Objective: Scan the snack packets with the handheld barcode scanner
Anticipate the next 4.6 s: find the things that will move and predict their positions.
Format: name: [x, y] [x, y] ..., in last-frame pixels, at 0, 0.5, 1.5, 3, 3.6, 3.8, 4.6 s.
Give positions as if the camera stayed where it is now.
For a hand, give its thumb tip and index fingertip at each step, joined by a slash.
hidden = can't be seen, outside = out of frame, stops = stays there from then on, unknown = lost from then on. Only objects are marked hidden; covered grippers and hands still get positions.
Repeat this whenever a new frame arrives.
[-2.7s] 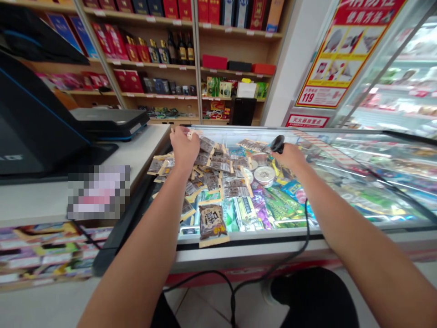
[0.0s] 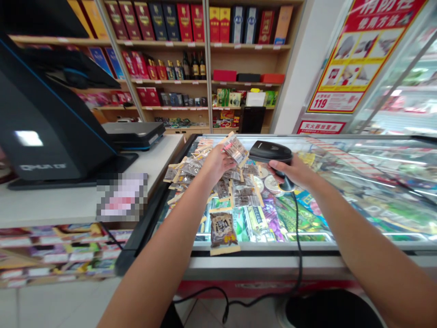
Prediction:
black handheld barcode scanner: [274, 155] [275, 152] [271, 151] [260, 162] [260, 161] [262, 155] [258, 143]
left hand: [226, 145]/[233, 147] [223, 143]/[229, 147] [231, 171]/[231, 166] [212, 144]/[211, 142] [210, 144]/[209, 140] [212, 141]/[215, 134] [240, 169]/[240, 167]
right hand: [267, 163]/[272, 170] [265, 160]/[273, 169] [265, 163]/[272, 157] [258, 174]/[257, 169] [260, 175]/[260, 172] [261, 169]/[259, 163] [251, 155]/[260, 151]

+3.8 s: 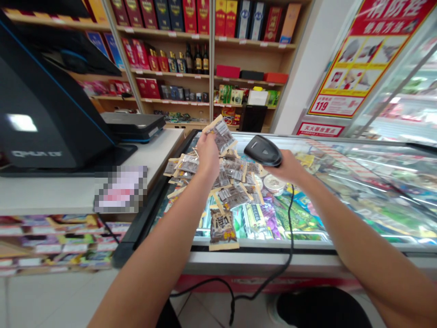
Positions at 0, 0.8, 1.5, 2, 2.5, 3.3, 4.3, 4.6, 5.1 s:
black handheld barcode scanner: [265, 153] [259, 142] [286, 137] [259, 158] [260, 160] [280, 161] hidden hidden [286, 168]
left hand: [215, 136]/[219, 129] [241, 166]/[241, 165] [245, 146]/[256, 157] [226, 141]/[223, 137] [220, 142]/[218, 136] [252, 176]/[249, 177] [247, 152]/[238, 125] [227, 125]/[233, 147] [200, 123]/[218, 147]
right hand: [262, 167]/[261, 161] [252, 153]/[261, 150] [270, 147]/[278, 140] [257, 171]/[256, 163] [257, 173]/[260, 169] [278, 171]/[282, 166] [259, 161]/[269, 130] [308, 132]/[287, 156] [307, 129]/[298, 151]

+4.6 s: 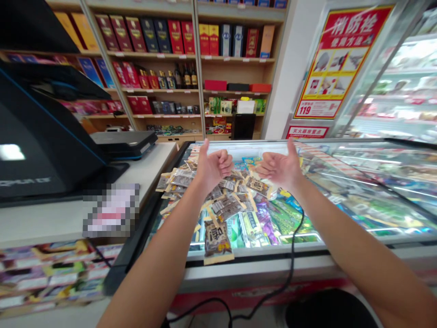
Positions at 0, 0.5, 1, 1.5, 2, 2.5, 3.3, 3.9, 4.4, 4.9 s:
black handheld barcode scanner: hidden [273, 175] [270, 166] [228, 170] [232, 178] [236, 181] [225, 172] [226, 173] [234, 178] [239, 182]
brown snack packet with tan edges: [259, 186] [259, 186] [259, 186] [259, 186] [260, 172] [270, 165] [291, 180] hidden hidden hidden
left hand: [213, 140]/[221, 160] [188, 140]/[206, 161] [245, 163]/[246, 165] [230, 165]/[230, 170] [231, 165]/[239, 177] [232, 168]/[246, 182] [216, 156]/[233, 168] [219, 158]/[235, 170] [233, 163]/[242, 176] [243, 168]/[248, 182]
right hand: [286, 141]/[272, 163] [286, 137]/[282, 157] [258, 163]/[265, 157] [252, 158]/[249, 162] [260, 172]/[253, 173] [271, 163]/[259, 163] [277, 174]/[281, 165] unknown

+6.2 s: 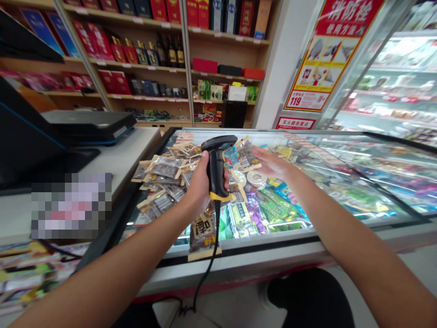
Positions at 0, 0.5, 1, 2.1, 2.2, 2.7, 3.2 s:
black handheld barcode scanner: [216, 164] [219, 167] [218, 167] [223, 173] [226, 176] [234, 181] [229, 176]
brown snack packet with tan edges: [247, 153] [247, 154] [277, 169] hidden hidden hidden hidden
brown snack packet with tan edges: hidden hidden hidden [253, 163] [254, 163] [258, 158] [283, 156]
left hand: [206, 148]/[228, 162] [211, 148]/[228, 165] [211, 148]/[228, 164] [221, 156]/[231, 171] [225, 159]/[234, 175] [240, 164]/[243, 184] [230, 157]/[241, 174]

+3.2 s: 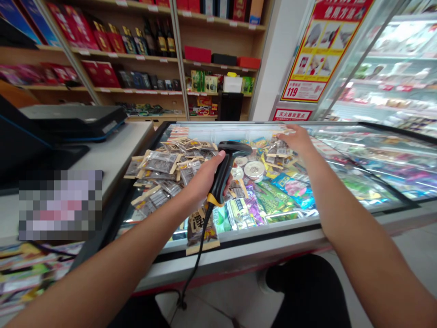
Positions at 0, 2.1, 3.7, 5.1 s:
black handheld barcode scanner: [225, 169] [225, 171] [208, 155] [206, 161]
left hand: [225, 150]/[237, 167] [232, 157]/[230, 182] [202, 139]/[219, 154] [200, 157]/[212, 155]
right hand: [276, 136]/[283, 127] [260, 150]/[263, 144] [237, 153]/[234, 139] [245, 155]/[241, 129]

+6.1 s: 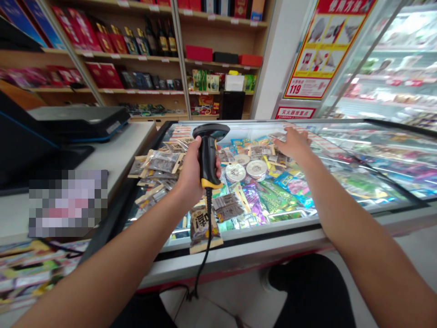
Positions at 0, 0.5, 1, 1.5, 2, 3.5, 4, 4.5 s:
black handheld barcode scanner: [208, 153] [207, 151] [208, 154] [214, 162] [212, 161] [206, 155] [225, 164] [218, 156]
brown snack packet with tan edges: [229, 206] [229, 206] [229, 206] [229, 206] [229, 206] [235, 158] [254, 158] [261, 155]
left hand: [199, 138]/[220, 147] [199, 134]/[218, 148] [198, 141]/[218, 151] [206, 153]/[224, 158] [203, 150]/[221, 156] [196, 145]/[215, 150] [224, 143]/[233, 163] [214, 134]/[228, 155]
right hand: [273, 140]/[283, 132] [229, 155]/[231, 148] [236, 158]/[235, 160] [241, 150]/[241, 152] [241, 148]/[243, 151] [244, 157]/[240, 149] [251, 141]/[251, 145] [264, 143]/[267, 137]

